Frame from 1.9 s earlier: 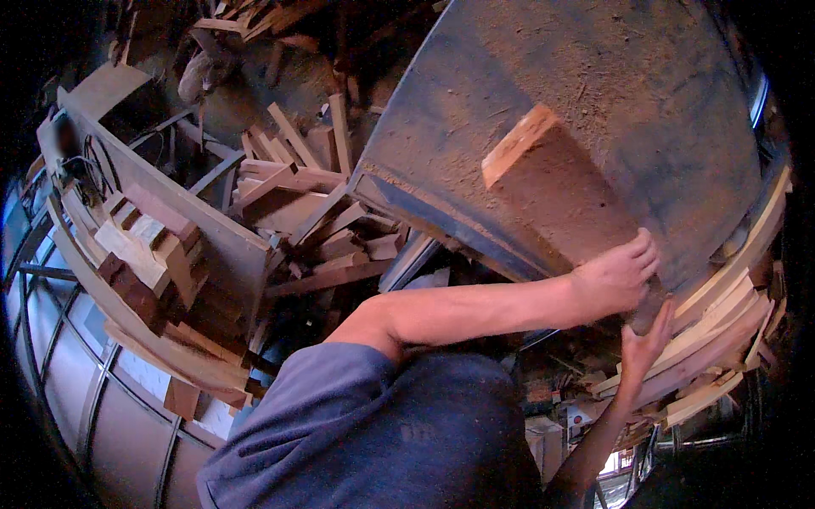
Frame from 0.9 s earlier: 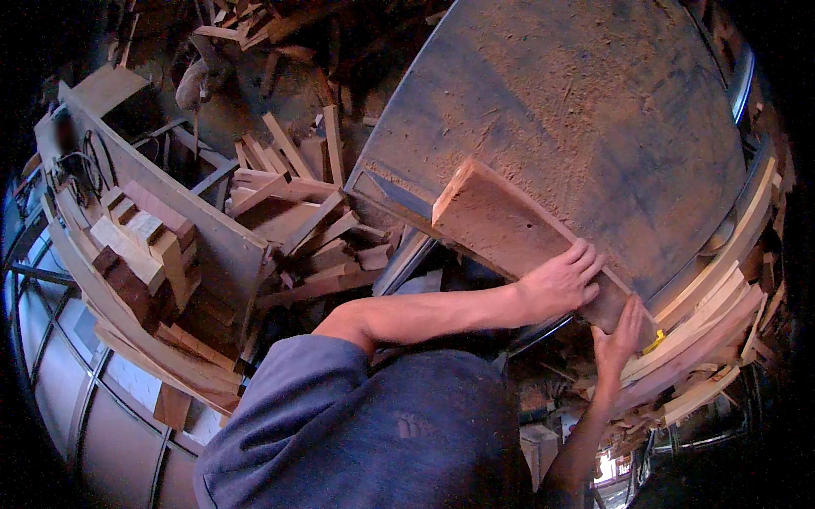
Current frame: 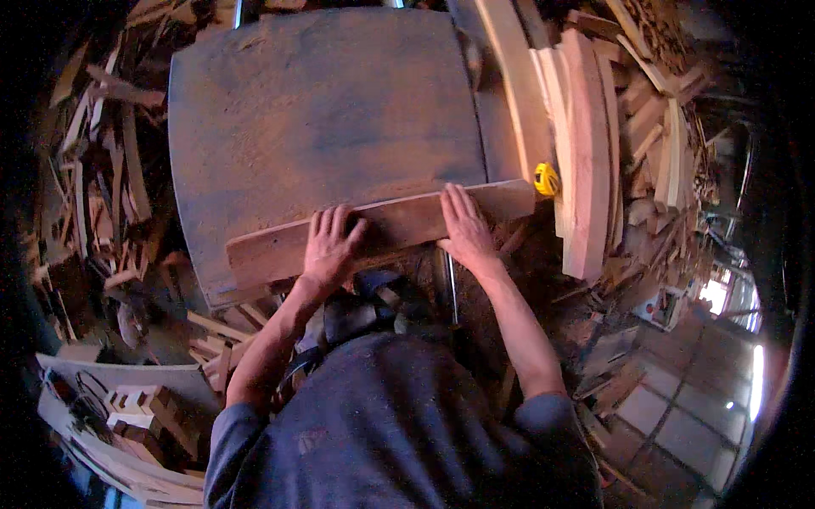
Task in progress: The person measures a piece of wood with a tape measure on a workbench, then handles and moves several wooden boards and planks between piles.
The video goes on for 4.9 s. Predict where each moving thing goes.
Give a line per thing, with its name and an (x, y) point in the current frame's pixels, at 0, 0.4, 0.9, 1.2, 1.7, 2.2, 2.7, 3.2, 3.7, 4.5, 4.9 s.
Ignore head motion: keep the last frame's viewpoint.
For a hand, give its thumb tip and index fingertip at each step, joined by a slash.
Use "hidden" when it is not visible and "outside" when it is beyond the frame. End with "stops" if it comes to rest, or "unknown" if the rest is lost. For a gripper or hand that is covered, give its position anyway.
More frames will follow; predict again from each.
dark reddish-brown plank: (388, 227) (389, 214) (393, 193) (396, 184) (390, 192) (388, 185) (376, 123) (367, 75) (365, 54) (379, 145) (393, 164)
dusty metal sliding saw table: (325, 134) (325, 134) (325, 134) (325, 134) (325, 134) (325, 96) (319, 48) (319, 17) (322, 2) (329, 63) (332, 80)
left hand: (354, 247)/(364, 221) (368, 240)/(369, 203) (362, 218)/(367, 188) (371, 218)/(372, 184) (367, 218)/(370, 188) (360, 216)/(362, 184) (353, 148)/(354, 112) (348, 102)/(349, 65) (351, 80)/(351, 45) (357, 165)/(361, 132) (369, 192)/(367, 156)
right hand: (444, 239)/(445, 192) (427, 211)/(426, 185) (413, 195)/(419, 169) (410, 190)/(415, 164) (406, 194)/(409, 169) (409, 197)/(410, 168) (398, 125)/(399, 99) (390, 78)/(390, 55) (392, 56)/(392, 36) (438, 164)/(451, 125) (503, 182)/(497, 133)

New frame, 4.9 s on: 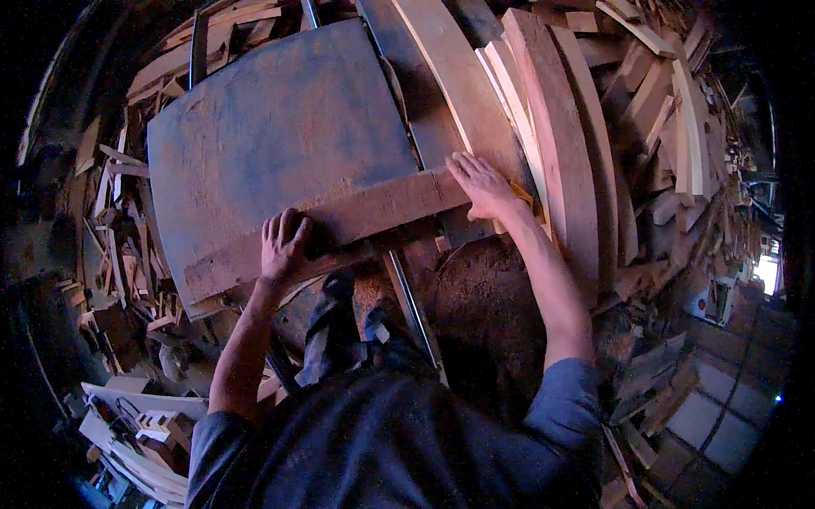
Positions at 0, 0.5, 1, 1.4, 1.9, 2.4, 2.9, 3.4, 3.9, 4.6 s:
dark reddish-brown plank: (341, 220) (325, 219) (298, 203) (313, 203) (306, 208) (310, 225) (322, 252) stops
yellow tape measure: (521, 195) (521, 195) (521, 195) (521, 195) (521, 195) (512, 200) (474, 253) (370, 349) (452, 244) (483, 228)
dusty metal sliding saw table: (283, 146) (280, 144) (288, 172) stops
small wooden offcut block: hidden (454, 180) (493, 279) (460, 296) hidden hidden hidden hidden hidden hidden
left hand: (322, 251)/(308, 220) (314, 241)/(306, 209) (311, 209)/(305, 182) (320, 203)/(332, 180) (332, 224)/(321, 190) (318, 245)/(315, 216) (364, 289)/(360, 271) (315, 333)/(316, 324) (198, 294)/(196, 290) (199, 294)/(200, 292)
right hand: (474, 213)/(453, 160) (475, 187)/(462, 159) (494, 297)/(494, 287) (444, 343)/(475, 304) (408, 379)/(424, 360) (495, 226)/(517, 200) (477, 256)/(478, 234) (391, 356)/(373, 316) (463, 256)/(445, 224) (487, 241)/(478, 207)

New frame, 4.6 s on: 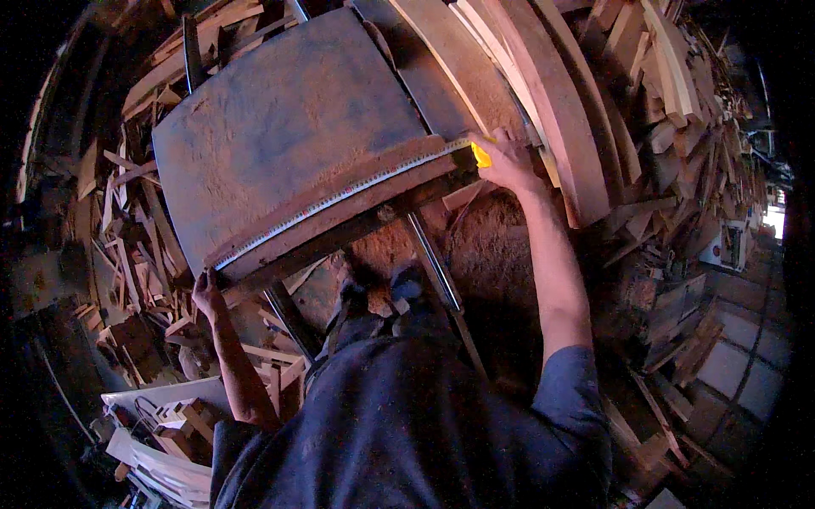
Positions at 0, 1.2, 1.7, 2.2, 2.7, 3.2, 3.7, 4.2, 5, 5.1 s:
dark reddish-brown plank: (334, 204) (329, 218) (332, 215) (331, 220) (336, 239) (357, 255) (432, 253) (556, 253) (610, 128) (610, 128)
yellow tape measure: (481, 153) (207, 247) (182, 230) stops
left hand: (210, 269)/(211, 269) (211, 237)/(211, 232) (222, 242)/(216, 243) (223, 249)/(232, 248) (187, 296)/(193, 281) (327, 288)/(366, 269) (423, 272)/(437, 258) (517, 313)/(521, 281) (463, 307)/(451, 288) (464, 306)/(452, 288)
right hand: (488, 168)/(473, 136) (332, 237)/(310, 196) (344, 233)/(306, 191) (342, 241)/(310, 210) (354, 235)/(336, 213) (371, 277)/(363, 258) (481, 331)/(521, 282) (546, 329)/(576, 306) (628, 172)/(632, 157) (615, 174)/(619, 156)

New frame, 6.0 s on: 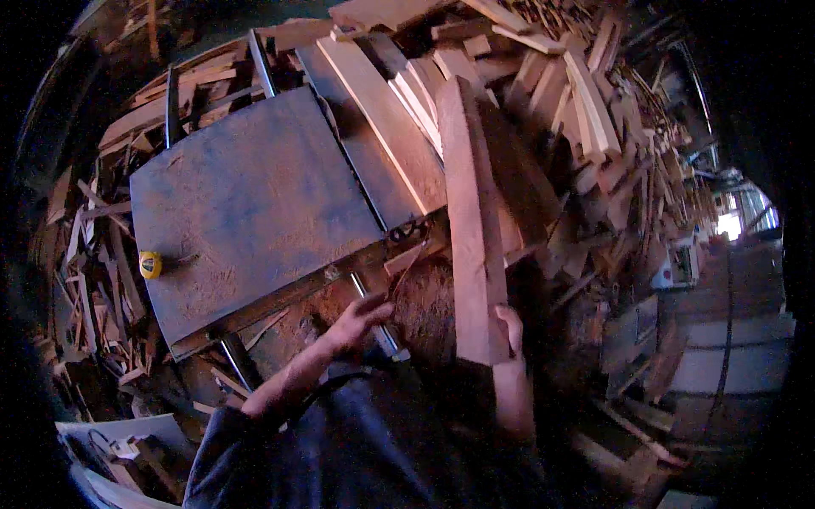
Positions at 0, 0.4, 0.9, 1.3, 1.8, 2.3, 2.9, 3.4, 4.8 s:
thick pinkish curved plank: (472, 216) (469, 274) (432, 257) (303, 297) (231, 299) (229, 308) (250, 301) (260, 305) (282, 277)
left hand: (390, 309)/(387, 298) (444, 222)/(471, 235) (413, 235)/(434, 246) (329, 284)/(356, 269) (255, 283)/(257, 280) (223, 285)/(228, 284) (226, 305)/(234, 298) (246, 306)/(253, 293) (273, 291)/(307, 294)
right hand: (499, 309)/(484, 305) (474, 357)/(428, 362) (496, 389)/(467, 367) (445, 377)/(441, 330) (416, 364)/(398, 301) (344, 331)/(367, 253) (363, 295)/(372, 250) (393, 286)/(393, 231) (412, 201)/(415, 208)

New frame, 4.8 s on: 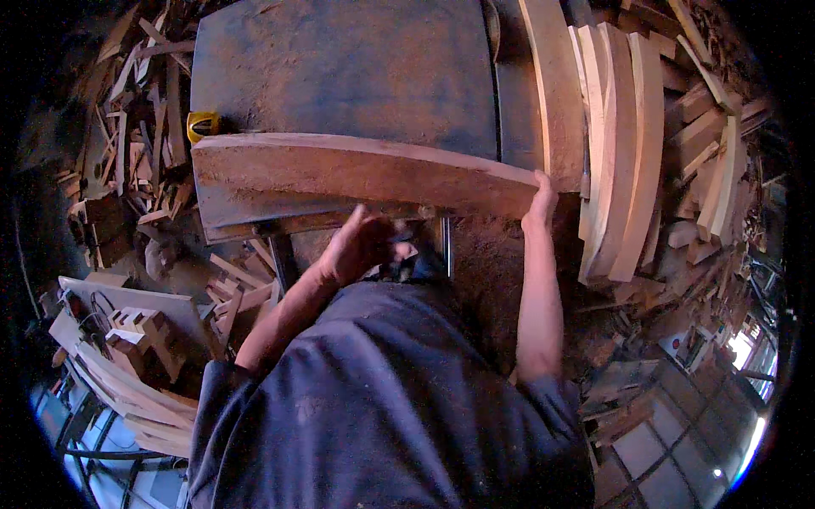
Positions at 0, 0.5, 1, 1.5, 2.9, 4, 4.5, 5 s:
thick pinkish curved plank: (367, 176) (375, 162) (360, 184) (375, 184) (380, 203) (406, 183) (412, 166) (399, 172)
left hand: (360, 207)/(397, 224) (326, 190)/(326, 145) (362, 176)/(374, 160) (380, 194)/(390, 168) (387, 208)/(394, 182) (368, 210)/(366, 175) (363, 187)/(367, 158) (364, 187)/(368, 154)
right hand: (544, 170)/(540, 173) (545, 151)/(552, 155) (450, 202)/(450, 145) (466, 203)/(452, 146) (477, 219)/(466, 162) (400, 193)/(403, 162) (399, 170)/(403, 142) (406, 171)/(409, 141)

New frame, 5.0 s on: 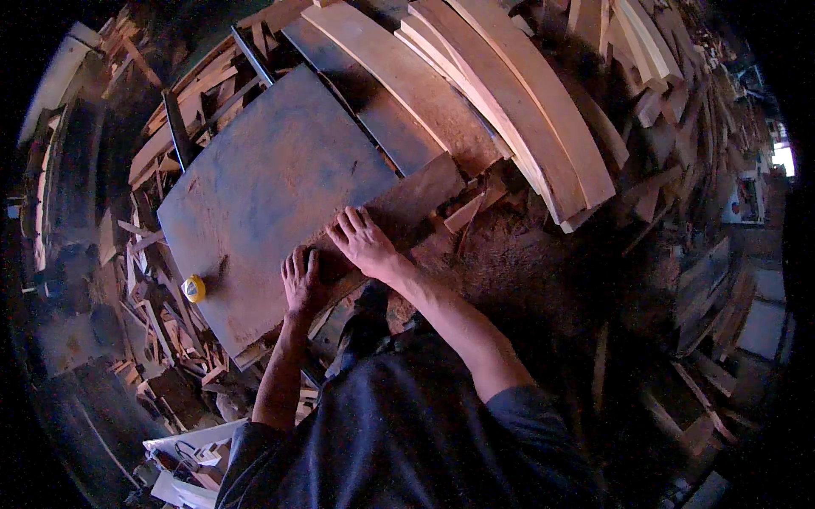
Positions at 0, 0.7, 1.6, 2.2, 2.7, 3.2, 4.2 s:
thick pinkish curved plank: (346, 251) (346, 252) (330, 237) (329, 241) (300, 194) (279, 163) (279, 189)
dusty metal sliding saw table: (274, 201) (274, 201) (267, 180) (264, 185) (247, 149) (235, 129) (240, 137)
left hand: (331, 277)/(315, 251) (334, 283)/(312, 260) (324, 266)/(307, 240) (320, 266)/(308, 241) (288, 225)/(278, 198) (271, 196)/(260, 167) (286, 200)/(275, 180)
right hand: (350, 247)/(333, 224) (345, 254)/(330, 233) (343, 229)/(324, 213) (342, 240)/(323, 220) (306, 193)/(293, 174) (288, 162)/(273, 145) (307, 173)/(290, 157)

